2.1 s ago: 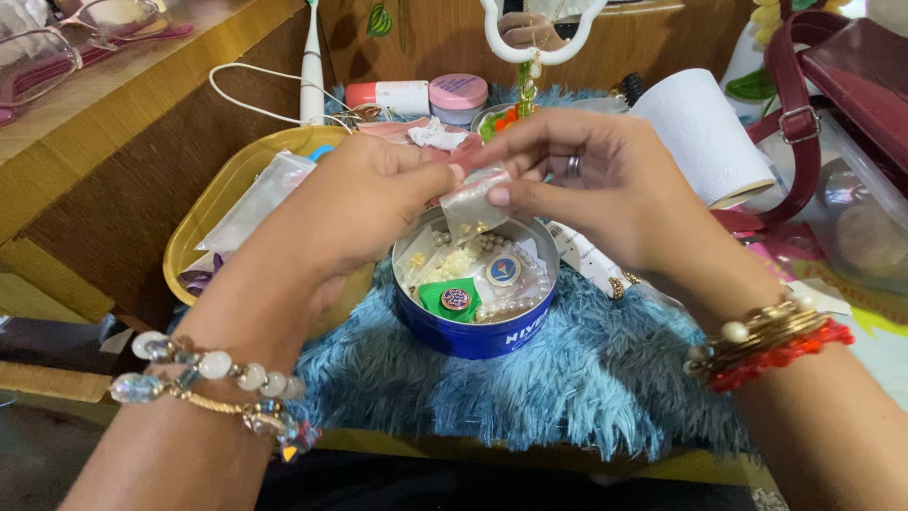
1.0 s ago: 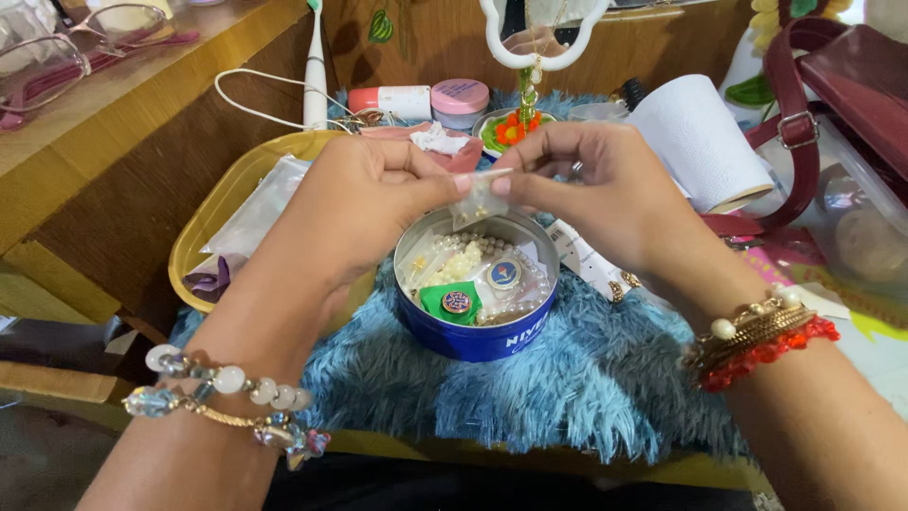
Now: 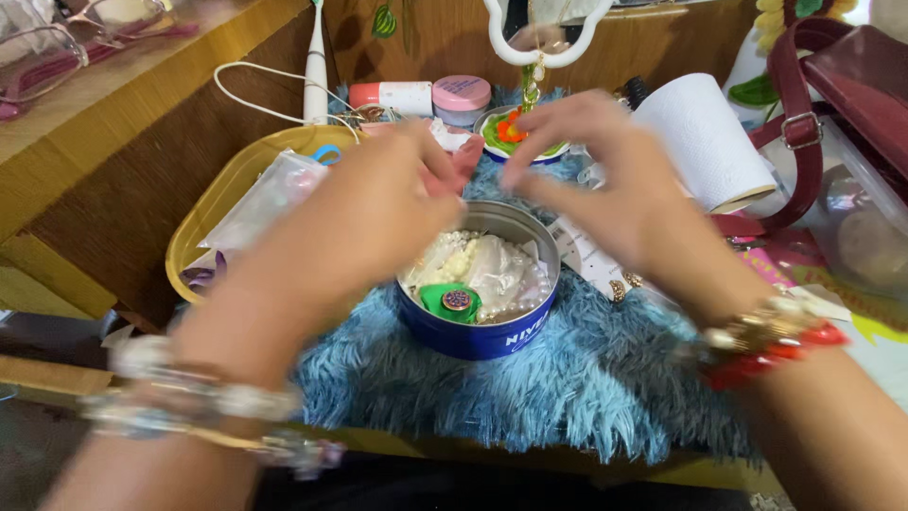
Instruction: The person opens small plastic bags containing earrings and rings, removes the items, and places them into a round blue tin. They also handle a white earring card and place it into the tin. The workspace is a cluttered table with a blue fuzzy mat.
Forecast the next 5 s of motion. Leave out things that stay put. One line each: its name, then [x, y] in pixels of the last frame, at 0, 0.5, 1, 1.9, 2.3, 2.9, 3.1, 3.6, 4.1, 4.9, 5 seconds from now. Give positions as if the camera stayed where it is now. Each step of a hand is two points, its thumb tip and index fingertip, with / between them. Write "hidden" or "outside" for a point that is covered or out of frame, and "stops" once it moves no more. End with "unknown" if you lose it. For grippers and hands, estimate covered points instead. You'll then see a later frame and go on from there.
small gold earring: hidden [473, 173] [495, 173] [500, 162] [486, 201] hidden hidden hidden hidden hidden hidden
white Sasha earring card: [590, 258] [590, 258] [590, 258] [590, 258] [590, 258] [590, 258] [590, 258] [605, 244] [621, 182] [454, 208] [457, 212]
left hand: [451, 210]/[447, 184] [455, 159]/[461, 125] [482, 181]/[426, 75] [499, 170]/[484, 164] [479, 203]/[468, 203] [497, 318]/[498, 308] [488, 317]/[493, 310] [486, 206]/[485, 197] [499, 183]/[489, 189] [417, 204]/[414, 135] [411, 210]/[412, 152]
right hand: [514, 192]/[517, 179] [575, 187]/[568, 174] [507, 189]/[507, 154] [509, 173]/[507, 171] [505, 206]/[512, 201] [567, 208]/[567, 198] [573, 208]/[573, 200] [634, 209]/[645, 188] [670, 169]/[669, 144] [502, 221]/[496, 121] [504, 211]/[490, 136]

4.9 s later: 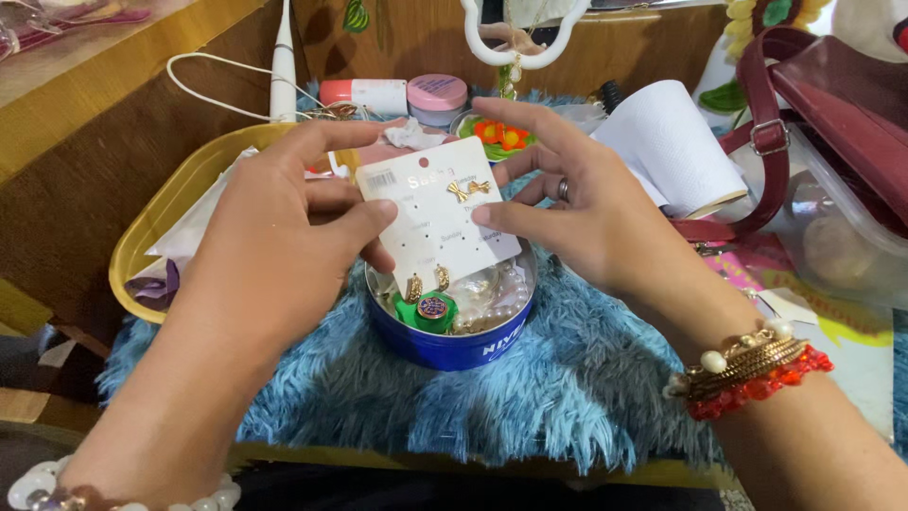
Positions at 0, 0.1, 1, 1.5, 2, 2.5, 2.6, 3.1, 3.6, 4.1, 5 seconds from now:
white Sasha earring card: [438, 216] [442, 219] [463, 254] [461, 263] [460, 263] [462, 272] [461, 273] [471, 277] [459, 279] stops
left hand: [398, 208]/[395, 136] [391, 214]/[393, 154] [409, 237]/[417, 215] [401, 251]/[403, 224] [407, 263]/[403, 222] [411, 271]/[398, 222] [411, 272]/[395, 225] [444, 286]/[477, 241] [419, 253]/[425, 214] [406, 262]/[413, 241] [415, 281]/[423, 274]
right hand: [485, 226]/[479, 124] [487, 216]/[473, 139] [508, 226]/[492, 204] [507, 234]/[500, 223] [505, 232]/[499, 219] [500, 235]/[497, 224] [499, 237]/[494, 226] [522, 263]/[500, 226] [510, 261]/[490, 231] [501, 257]/[491, 242] [500, 280]/[495, 280]

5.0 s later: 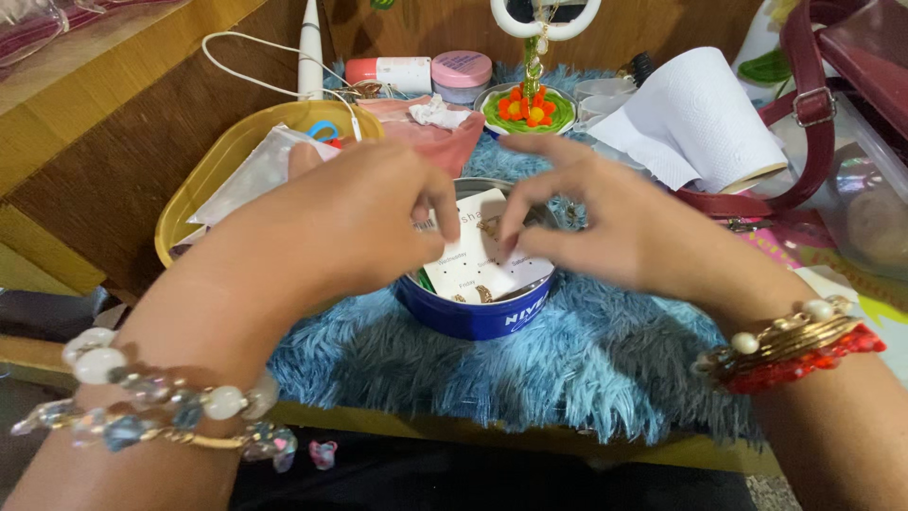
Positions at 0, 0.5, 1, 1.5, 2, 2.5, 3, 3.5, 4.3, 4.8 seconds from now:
white toilet paper roll: [709, 118] [684, 103] [693, 115] [486, 42] [418, 18] [447, 76] [428, 45] [431, 68] [447, 42] [447, 42]
left hand: [433, 250]/[442, 245] [444, 236]/[460, 191] [547, 161]/[541, 127] [506, 25]/[531, 64] [424, 67]/[376, 25] [432, 99]/[434, 25] [409, 79]/[413, 19] [448, 117]/[438, 58] [529, 177]/[513, 181] [413, 137]/[417, 125]
right hand: [519, 250]/[514, 251] [637, 145]/[637, 123] [692, 128]/[749, 55] [499, 57]/[484, 8] [602, 152]/[638, 89] [604, 180]/[648, 121] [612, 175]/[650, 115] [676, 141]/[706, 89] [634, 119]/[626, 99] [507, 165]/[481, 163]

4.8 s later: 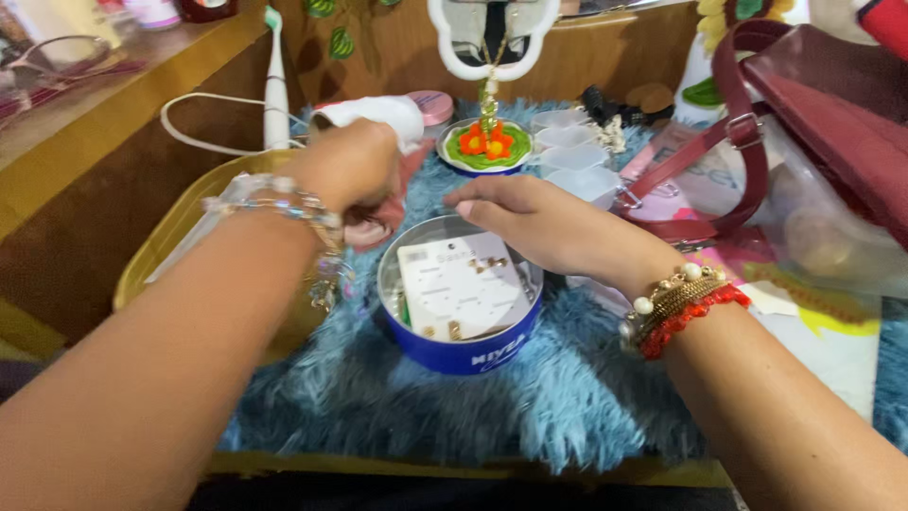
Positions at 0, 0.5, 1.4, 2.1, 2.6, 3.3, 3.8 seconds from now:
pink cloth pouch: [386, 199] [390, 172] stops
flower-shaped stand mirror: [490, 77] [490, 77] [494, 48] [503, 24] [500, 13] [493, 68] [488, 60]
round blue tin lid: [485, 169] [485, 169] [485, 169] [483, 125] [427, 136] [386, 141] [436, 113]
left hand: [379, 181]/[383, 169] [399, 155]/[411, 128] [435, 131]/[418, 133] [437, 126]/[429, 123] [382, 137]/[373, 120] [353, 156]/[312, 139] [386, 136]/[351, 153]
right hand: [463, 207]/[441, 204] [486, 184]/[481, 186] [484, 97]/[490, 95] [492, 68]/[493, 58] [484, 60]/[491, 51] [486, 113]/[486, 101] [532, 80]/[531, 93]

